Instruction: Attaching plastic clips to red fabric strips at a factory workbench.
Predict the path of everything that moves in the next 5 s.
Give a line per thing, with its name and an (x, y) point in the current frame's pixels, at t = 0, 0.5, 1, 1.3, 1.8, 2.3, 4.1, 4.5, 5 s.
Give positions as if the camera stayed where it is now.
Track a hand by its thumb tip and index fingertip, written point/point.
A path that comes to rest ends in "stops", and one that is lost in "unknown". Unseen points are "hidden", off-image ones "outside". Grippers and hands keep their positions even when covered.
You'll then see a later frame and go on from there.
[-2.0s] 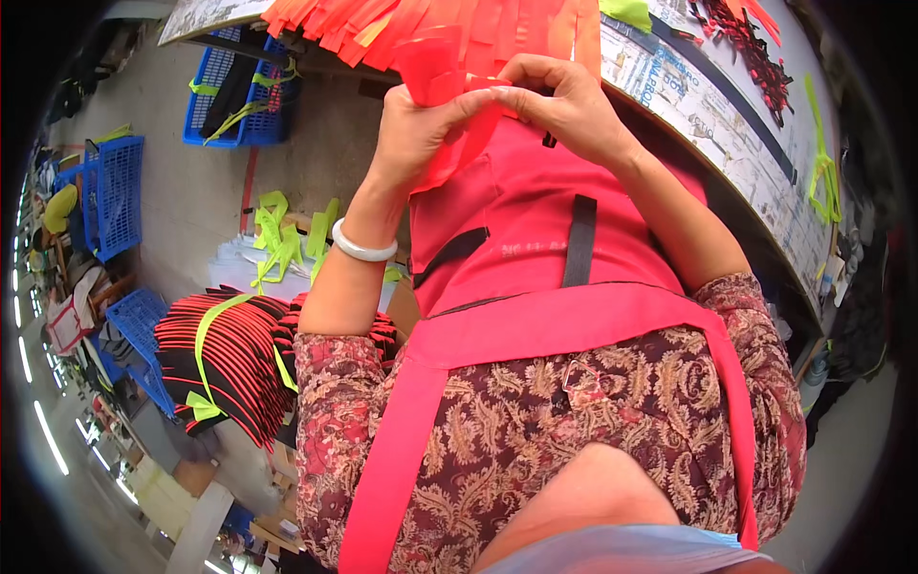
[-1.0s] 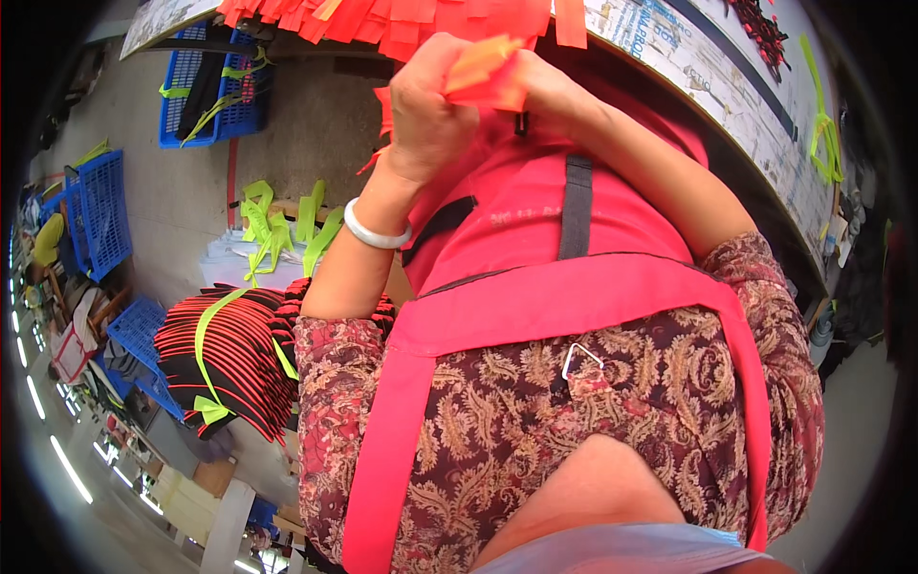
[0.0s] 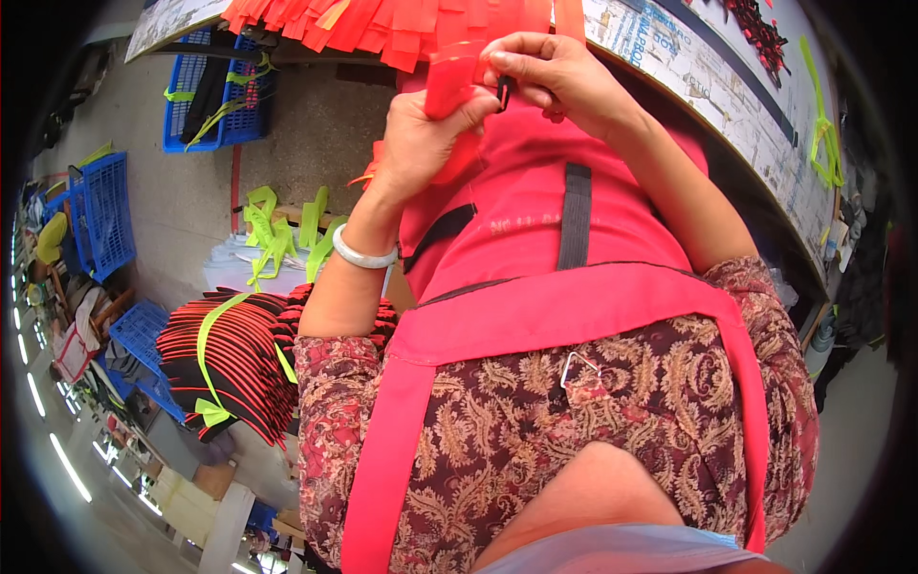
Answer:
bundle of red fabric strips: (449, 86) (414, 80) (432, 84) (410, 78) (374, 56) (381, 63) (408, 82) (424, 83) (379, 70)
red clip with black pull tab: (503, 92) (500, 104) (494, 117) (486, 90) (462, 87) (464, 103) (463, 119) (463, 124) (470, 124)
red fabric strip: hidden (467, 136) (461, 147) (456, 134) (438, 112) (442, 125) (440, 86) (451, 81) (445, 109)
left hand: (492, 109)/(492, 103) (464, 85)/(475, 82) (464, 92)/(477, 93) (454, 81)/(464, 75) (435, 59)/(447, 54) (438, 73)/(450, 72) (454, 93)/(454, 75) (460, 91)/(462, 67) (451, 85)/(445, 81)
right hand: (494, 63)/(483, 74) (489, 64)/(474, 71) (478, 75)/(471, 83) (483, 67)/(481, 73) (481, 55)/(471, 58) (472, 79)/(476, 78) (460, 93)/(460, 75) (459, 92)/(463, 73) (448, 145)/(435, 134)

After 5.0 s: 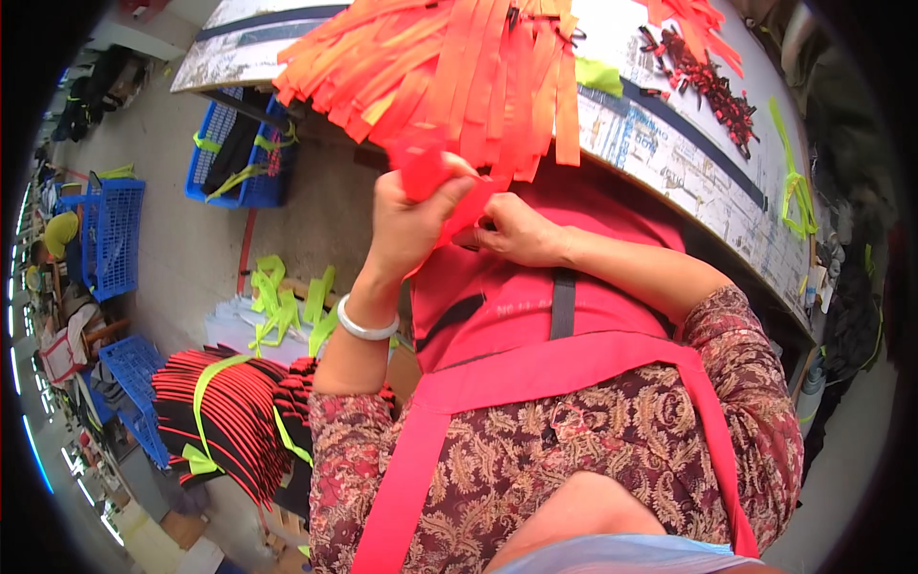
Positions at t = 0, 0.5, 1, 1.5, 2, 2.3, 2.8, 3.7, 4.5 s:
bundle of red fabric strips: (422, 172) (412, 149) (436, 151) (434, 169) (443, 170) (483, 181) (446, 169) (453, 179) (417, 173)
red clip with black pull tab: hidden hidden (531, 159) (523, 192) (536, 174) (531, 162) (498, 199) (495, 189) (453, 207)
red fabric strip: hidden hidden (474, 172) (471, 214) (468, 233) hidden hidden hidden (470, 211)
left hand: (477, 192)/(473, 188) (465, 167)/(461, 157) (457, 162)/(477, 165) (474, 182)/(475, 180) (484, 182)/(488, 183) (512, 206)/(517, 198) (484, 182)/(488, 173) (485, 192)/(492, 187) (457, 183)/(464, 171)
right hand: (466, 240)/(455, 230) (478, 86)/(469, 72) (493, 164)/(495, 157) (491, 192)/(494, 187) (510, 141)/(502, 161) (517, 118)/(501, 133) (505, 177)/(489, 171) (507, 192)/(504, 176) (515, 215)/(514, 195)

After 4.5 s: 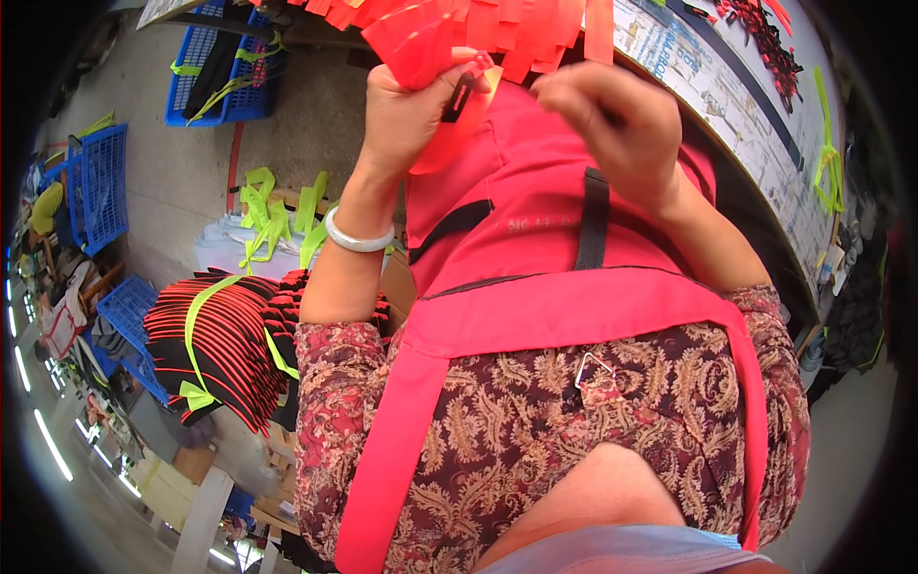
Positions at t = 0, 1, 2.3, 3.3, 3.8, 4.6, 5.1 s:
bundle of red fabric strips: (416, 55) (412, 49) (420, 47) (422, 54) (433, 59) (437, 60) (451, 58)
red clip with black pull tab: (460, 95) (465, 101) (468, 97) (460, 100) (468, 110) (470, 109) (498, 98)
red fabric strip: (482, 100) (501, 118) (506, 120) (507, 129) (503, 132) (508, 131) (494, 61)
left hand: (466, 67)/(476, 54) (472, 70)/(487, 63) (467, 67)/(490, 64) (465, 75)/(489, 74) (478, 84)/(492, 75) (477, 83)/(491, 74) (489, 79)/(499, 77)
right hand: (543, 104)/(542, 81) (516, 81)/(513, 83) (517, 80)/(520, 82) (513, 88)/(525, 92) (514, 94)/(529, 99) (513, 89)/(522, 92) (510, 72)/(504, 56)

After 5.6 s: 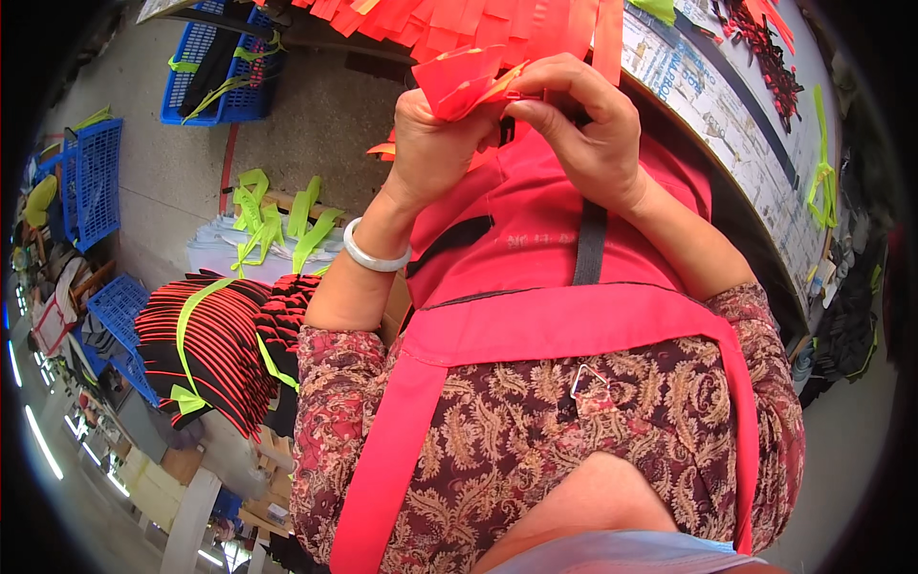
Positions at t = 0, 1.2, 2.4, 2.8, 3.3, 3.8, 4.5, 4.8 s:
bundle of red fabric strips: (456, 89) (479, 80) (603, 79) (592, 67) (593, 42) (254, 13) (479, 50) (478, 59)
red clip with black pull tab: (506, 129) (509, 124) (637, 114) (622, 102) (594, 3) outside hidden hidden
red fabric strip: (502, 90) (524, 74) (636, 152) (622, 143) (622, 104) outside hidden hidden
left hand: (496, 107)/(507, 96) (502, 90)/(514, 82) (625, 97)/(633, 103) (614, 88)/(620, 88) (635, 79)/(636, 71) outside (530, 85)/(529, 83) (528, 96)/(532, 93)
right hand: (516, 105)/(519, 86) (516, 96)/(520, 82) (645, 87)/(648, 96) (631, 67)/(638, 74) (596, 123)/(586, 110) unknown

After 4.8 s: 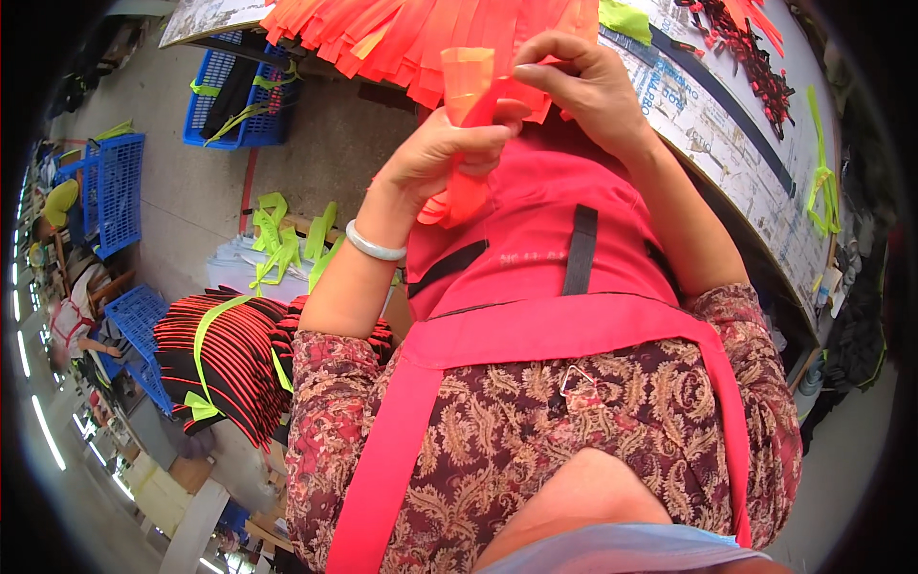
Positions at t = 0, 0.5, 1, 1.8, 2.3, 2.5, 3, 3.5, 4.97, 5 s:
bundle of red fabric strips: (468, 98) (424, 76) (453, 101) (496, 104) (460, 100) (440, 94) (463, 104) (476, 119) (497, 121) (495, 118)
red clip with black pull tab: hidden hidden hidden (548, 115) hidden hidden hidden (541, 121) (536, 144) (534, 144)
red fabric strip: (508, 89) (484, 102) (484, 156) (486, 142) (487, 135) (487, 132) (505, 142) hidden hidden hidden
left hand: (511, 130)/(519, 126) (478, 101)/(473, 88) (496, 123)/(494, 122) (528, 130)/(530, 124) (503, 114)/(509, 114) (487, 107)/(495, 102) (504, 121)/(512, 118) (517, 134)/(523, 132) (521, 142)/(525, 136) (519, 141)/(525, 136)
right hand: (522, 73)/(514, 63) (514, 72)/(510, 74) (512, 136)/(517, 124) (545, 50)/(530, 63) (517, 114)/(505, 117) (541, 127)/(539, 126) (571, 106)/(566, 85) (561, 124)/(551, 117) (540, 134)/(534, 137) (539, 134)/(535, 138)

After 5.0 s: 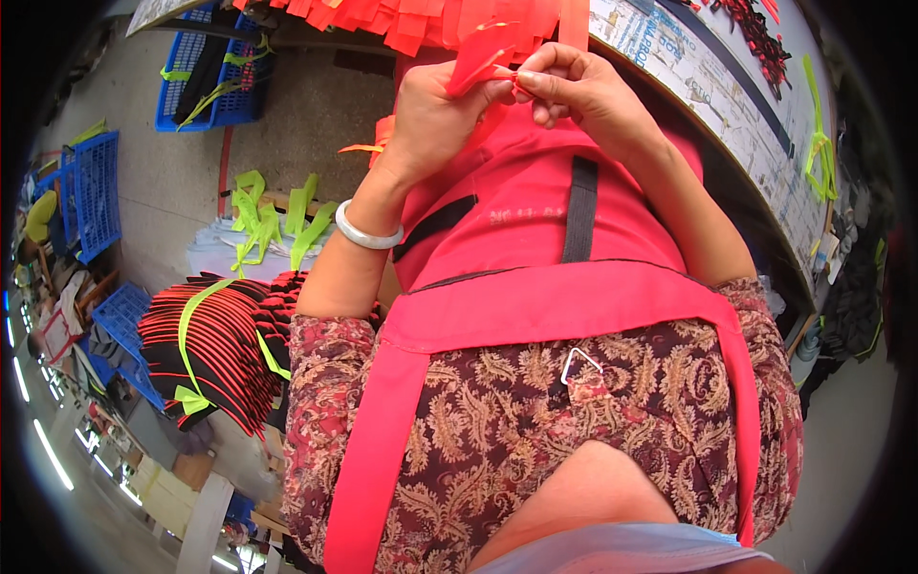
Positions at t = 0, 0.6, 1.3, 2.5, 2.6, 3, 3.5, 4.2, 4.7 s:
bundle of red fabric strips: (476, 63) (417, 38) (423, 41) (415, 36) (417, 37) (417, 35) (430, 43) (457, 70) (446, 67)
red clip with black pull tab: (522, 89) (504, 93) (508, 105) (503, 96) (503, 97) (509, 94) (522, 79) (503, 114) (501, 115)
left hand: (505, 87)/(510, 81) (476, 56)/(482, 48) (482, 65)/(491, 64) (471, 60)/(484, 57) (469, 60)/(483, 56) (469, 60)/(483, 56) (491, 65)/(492, 59) (489, 90)/(493, 74) (491, 89)/(494, 76)
right hand: (527, 77)/(522, 83) (529, 51)/(512, 53) (515, 71)/(513, 78) (510, 66)/(504, 67) (511, 62)/(504, 64) (511, 65)/(508, 68) (511, 53)/(502, 46) (498, 87)/(497, 71) (497, 86)/(493, 68)

